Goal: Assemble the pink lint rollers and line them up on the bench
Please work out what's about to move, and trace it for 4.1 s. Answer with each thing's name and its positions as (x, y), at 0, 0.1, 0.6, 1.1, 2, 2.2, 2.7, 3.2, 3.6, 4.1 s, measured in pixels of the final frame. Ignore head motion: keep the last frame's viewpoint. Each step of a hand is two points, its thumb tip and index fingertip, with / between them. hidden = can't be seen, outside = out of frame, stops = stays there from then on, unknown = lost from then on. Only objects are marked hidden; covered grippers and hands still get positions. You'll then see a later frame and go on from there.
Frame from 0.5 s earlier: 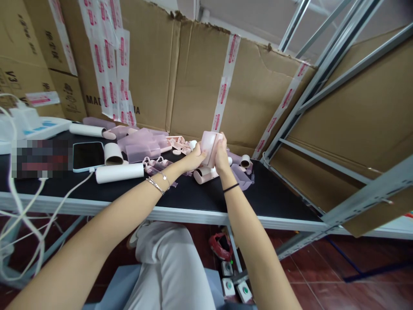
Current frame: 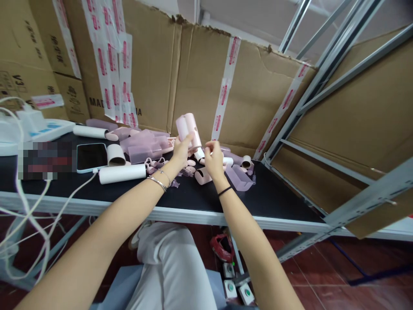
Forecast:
pink lint roller head with cover: (188, 131) (181, 129) (178, 124) (202, 137) (206, 141) (206, 141) (208, 141) (234, 133) (271, 168) (257, 157)
pink handle with heart loop: hidden hidden (205, 141) (235, 143) (235, 145) (235, 144) (238, 145) (266, 123) (280, 153) (262, 142)
left hand: (196, 133)/(191, 133) (187, 128)/(183, 131) (183, 124)/(181, 127) (207, 139)/(199, 137) (208, 143)/(196, 137) (210, 144)/(197, 137) (213, 144)/(198, 137) (200, 139)/(197, 138) (215, 154)/(212, 151) (216, 158)/(214, 155)
right hand: (207, 149)/(205, 144) (191, 160)/(188, 160) (208, 155)/(208, 148) (229, 135)/(227, 142) (229, 135)/(228, 146) (229, 135)/(228, 146) (229, 136)/(226, 145) (233, 148)/(239, 142) (280, 175)/(278, 167) (255, 159)/(261, 156)

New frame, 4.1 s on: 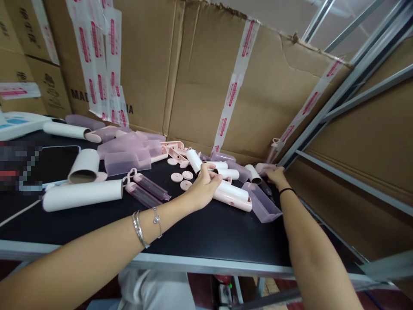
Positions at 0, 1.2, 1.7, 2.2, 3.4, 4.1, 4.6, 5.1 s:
pink handle with heart loop: (272, 152) (279, 158) stops
white adhesive roll: (232, 191) (236, 195) (216, 170) (215, 163) (221, 163) (222, 159) (209, 160) (201, 163)
round pink end cap: (186, 185) (186, 185) (186, 185) (186, 185) (186, 185) (191, 195) (186, 161) (181, 159)
left hand: (219, 176)/(215, 170) (182, 144)/(183, 136) (179, 184)/(181, 183) unknown
right hand: (264, 172)/(270, 168) (224, 196)/(222, 185) (214, 180)/(216, 165) (212, 172)/(213, 158) (214, 157)/(220, 147) (234, 150)/(238, 153) (221, 154)/(228, 151) (211, 156)/(217, 151)

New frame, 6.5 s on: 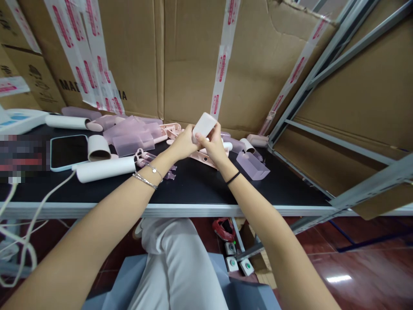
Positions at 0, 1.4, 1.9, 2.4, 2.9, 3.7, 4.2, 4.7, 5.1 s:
white adhesive roll: (204, 127) (203, 140) (201, 141) (192, 144) (195, 144) (199, 142) (199, 140) (181, 144) (178, 140)
pink roller bracket: (203, 158) (192, 152) (188, 152) (185, 150) hidden hidden hidden (175, 152) (170, 147)
left hand: (206, 145)/(201, 131) (195, 119)/(196, 124) (193, 118)/(196, 123) (188, 116)/(194, 127) (197, 126)/(191, 139) (195, 125)/(199, 119) (209, 142)/(205, 133) (175, 118)/(173, 114) (165, 115)/(165, 112)
right hand: (197, 130)/(205, 118) (199, 132)/(198, 130) (194, 136)/(195, 129) (187, 153)/(185, 135) (191, 152)/(193, 139) (198, 149)/(198, 137) (196, 149)/(199, 138) (198, 138)/(199, 132) (168, 171)/(165, 170)

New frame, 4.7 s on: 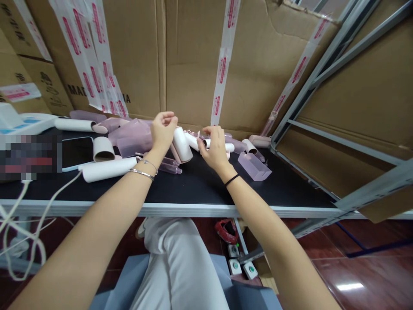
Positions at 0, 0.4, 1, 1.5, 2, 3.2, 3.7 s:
white adhesive roll: (183, 145) (179, 141) (183, 144) (199, 130) (189, 140) stops
pink roller bracket: (175, 152) (171, 148) (177, 149) (205, 134) (199, 139) stops
pink handle with heart loop: (166, 161) (164, 163) (204, 137) (222, 117) (231, 129) (224, 130) (224, 130)
left hand: (176, 120)/(174, 116) (167, 117)/(167, 114) (187, 134)/(180, 126) (196, 133)/(198, 133) (199, 128)/(195, 129) (196, 123)/(192, 129) (198, 122)/(195, 130)
right hand: (199, 139)/(200, 133) (169, 172)/(166, 170) (212, 142)/(210, 137) (212, 130)/(214, 131) (218, 124)/(222, 130) (206, 137)/(215, 130) (208, 138)/(218, 130)

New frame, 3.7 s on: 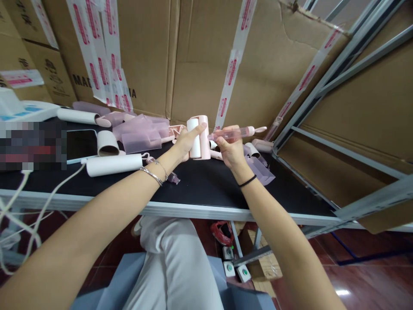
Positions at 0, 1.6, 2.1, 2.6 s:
white adhesive roll: (194, 139) (206, 135) (210, 136) (209, 131)
pink roller bracket: (205, 137) (216, 135) (219, 136) (218, 131)
translucent purple roller cover: (159, 127) (159, 128) (173, 114) (198, 133)
left hand: (208, 123)/(203, 130) (165, 147)/(161, 131) (180, 121)/(173, 106) (195, 115)/(190, 115)
right hand: (217, 139)/(226, 132) (224, 132)/(232, 131) (228, 132)/(229, 135) (230, 127)/(229, 131)

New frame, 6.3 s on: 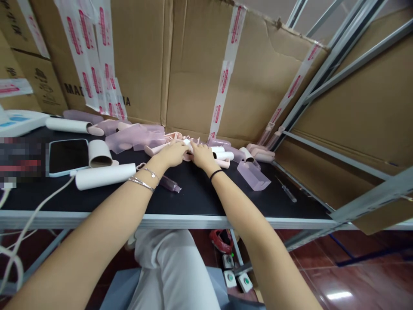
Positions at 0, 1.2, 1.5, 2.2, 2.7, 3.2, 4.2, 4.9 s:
white adhesive roll: (190, 146) (194, 141) (191, 141) (188, 137) (192, 141) (192, 140) (199, 139) (228, 141)
pink roller bracket: hidden (234, 174) (234, 174) (234, 174) (234, 174) (234, 174) (234, 174) (201, 151)
left hand: (183, 157)/(188, 154) (177, 132)/(182, 134) (172, 123)/(182, 131) (178, 129)/(177, 134) (184, 131)/(182, 134) (183, 130)/(182, 134) (190, 132)/(188, 136) (195, 155)/(195, 149)
right hand: (193, 152)/(192, 142) (204, 136)/(204, 138) (199, 136)/(202, 138) (257, 152)/(257, 154) (240, 167)/(241, 165) unknown

